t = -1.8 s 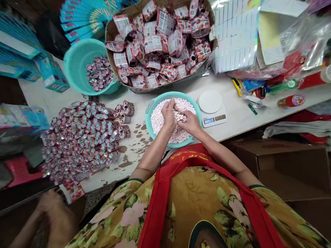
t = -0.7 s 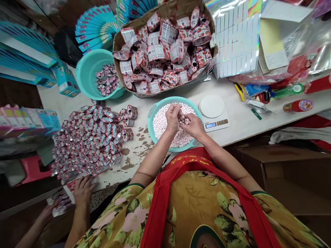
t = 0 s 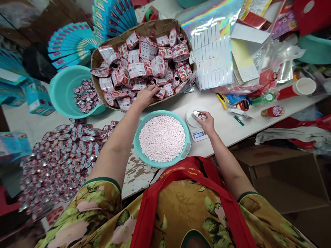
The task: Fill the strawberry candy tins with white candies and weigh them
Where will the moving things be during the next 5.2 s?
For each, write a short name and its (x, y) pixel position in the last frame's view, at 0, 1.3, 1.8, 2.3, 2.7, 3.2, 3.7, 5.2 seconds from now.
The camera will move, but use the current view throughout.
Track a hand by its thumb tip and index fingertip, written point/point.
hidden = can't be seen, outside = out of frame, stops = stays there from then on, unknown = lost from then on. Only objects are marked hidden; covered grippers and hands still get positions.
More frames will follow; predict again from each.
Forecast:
strawberry candy tin: hidden (179, 147) (167, 139) (166, 136) (167, 133) (172, 133) (173, 136) (214, 138)
right hand: (196, 118)/(199, 112) (177, 146)/(179, 139) (163, 143)/(163, 136) (163, 140)/(164, 133) (164, 138)/(165, 133) (167, 139)/(170, 134) (168, 142)/(169, 134) (210, 141)/(213, 134)

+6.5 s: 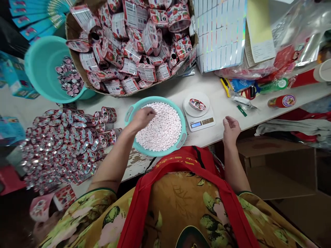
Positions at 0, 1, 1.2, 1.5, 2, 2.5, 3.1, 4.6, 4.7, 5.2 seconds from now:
strawberry candy tin: (197, 105) (175, 125) (176, 129) (176, 128) (176, 130) (194, 114) (197, 104) (107, 120) (113, 123) (109, 124)
strawberry candy tin: (146, 72) (146, 72) (146, 72) (146, 72) (146, 72) (146, 72) (150, 74) (203, 118) (199, 118) (177, 123)
left hand: (155, 115)/(155, 116) (161, 100)/(175, 103) (166, 109)/(175, 110) (169, 111)/(175, 113) (171, 112)/(175, 114) (163, 105)/(165, 108) (146, 76)/(146, 77) (111, 122)/(111, 124) (116, 123)/(115, 125) (161, 115)/(158, 113)
right hand: (224, 120)/(227, 117) (172, 123)/(174, 121) (171, 127)/(174, 125) (172, 128)/(175, 126) (174, 131)/(175, 126) (191, 119)/(196, 110) (207, 104)/(214, 96) (205, 118)/(209, 111) (200, 118)/(205, 110) (171, 127)/(176, 118)

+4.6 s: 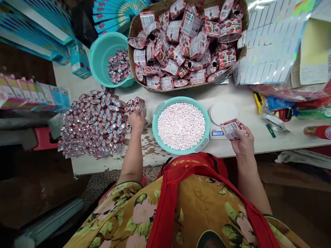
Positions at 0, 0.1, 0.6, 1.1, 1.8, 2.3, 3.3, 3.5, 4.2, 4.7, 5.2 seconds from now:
strawberry candy tin: (232, 130) (228, 129) (204, 128) (190, 130) (187, 128) (188, 126) (190, 124) (190, 125) (225, 114) stops
strawberry candy tin: hidden hidden hidden hidden hidden hidden hidden hidden (190, 65) (195, 128) (201, 137)
left hand: (141, 113)/(140, 115) (144, 115)/(142, 116) (187, 117)/(183, 114) (183, 113)/(181, 117) (180, 106)/(180, 115) (180, 104)/(179, 113) (189, 103)/(186, 111) (189, 103)/(184, 110) (195, 69)/(196, 65) (191, 106)/(189, 108) (191, 122)/(189, 123)
right hand: (234, 129)/(239, 124) (229, 129)/(234, 122) (199, 130)/(204, 123) (187, 133)/(188, 127) (185, 131)/(185, 125) (185, 130)/(184, 123) (185, 128)/(186, 122) (184, 128)/(185, 121) (221, 116)/(232, 109) (188, 134)/(190, 126) (195, 141)/(199, 132)

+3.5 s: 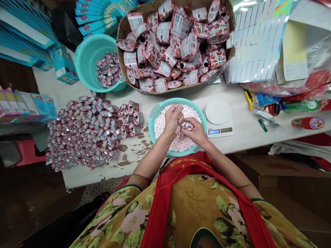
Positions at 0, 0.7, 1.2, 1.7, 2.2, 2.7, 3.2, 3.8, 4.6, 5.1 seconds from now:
strawberry candy tin: (187, 126) (220, 112) stops
strawberry candy tin: hidden (181, 67) (190, 129) (198, 136) (184, 131) (183, 128) (183, 127) (186, 127) (184, 127) (245, 120)
left hand: (184, 104)/(180, 112) (187, 70)/(187, 66) (186, 107)/(185, 109) (187, 122)/(185, 123) (172, 114)/(171, 120) (173, 108)/(173, 117) (178, 107)/(177, 118) (180, 107)/(179, 118) (178, 105)/(179, 120) (214, 118)/(216, 115)
right hand: (181, 130)/(181, 122) (216, 115)/(226, 107) (185, 135)/(187, 126) (193, 142)/(196, 132) (180, 135)/(179, 127) (180, 132)/(180, 126) (180, 131)/(181, 125) (182, 130)/(182, 124) (181, 130)/(180, 124) (241, 120)/(250, 114)

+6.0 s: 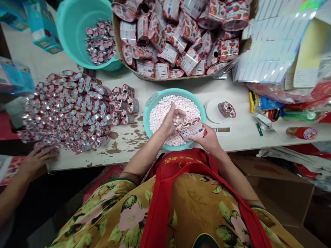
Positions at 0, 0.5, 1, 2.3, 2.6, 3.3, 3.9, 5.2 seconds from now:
strawberry candy tin: (192, 130) (189, 131) (195, 143) (234, 147) (233, 148) (236, 148) (236, 146) (236, 135)
strawberry candy tin: (227, 110) (227, 110) (227, 110) (227, 110) (227, 110) (227, 110) (227, 110) (227, 102)
left hand: (176, 102)/(184, 116) (187, 111)/(187, 122) (181, 112)/(180, 116) (226, 112)/(230, 111) (233, 103)/(231, 101) (222, 109)/(220, 112) (226, 111)/(232, 110) (221, 104)/(220, 104)
right hand: (188, 136)/(191, 129) (185, 137)/(189, 131) (191, 152)/(194, 139) (228, 149)/(233, 144) (227, 149)/(232, 144) (230, 149)/(236, 146) (230, 147)/(235, 143) (228, 135)/(236, 132)

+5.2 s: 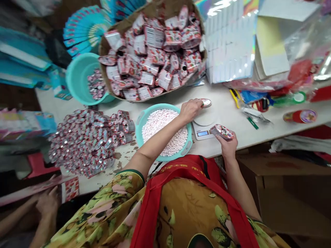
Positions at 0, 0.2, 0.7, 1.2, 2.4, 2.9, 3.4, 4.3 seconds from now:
strawberry candy tin: (222, 132) (206, 115) (198, 115) stops
strawberry candy tin: (205, 103) (150, 101) (123, 139) stops
strawberry candy tin: (163, 79) (163, 79) (165, 75) (170, 83) (168, 132) (169, 129) stops
left hand: (200, 107)/(200, 107) (153, 108)/(151, 108) (128, 143)/(128, 144) (160, 127)/(157, 121) (148, 118)/(151, 124) (151, 113)/(154, 121) (152, 110)/(155, 119) (139, 105)/(146, 112)
right hand: (215, 134)/(224, 130) (202, 120)/(211, 115) (160, 75)/(166, 65) (165, 92)/(170, 80) (162, 138)/(162, 130) (163, 135)/(164, 129) (163, 134)/(164, 127) (163, 137)/(165, 127)

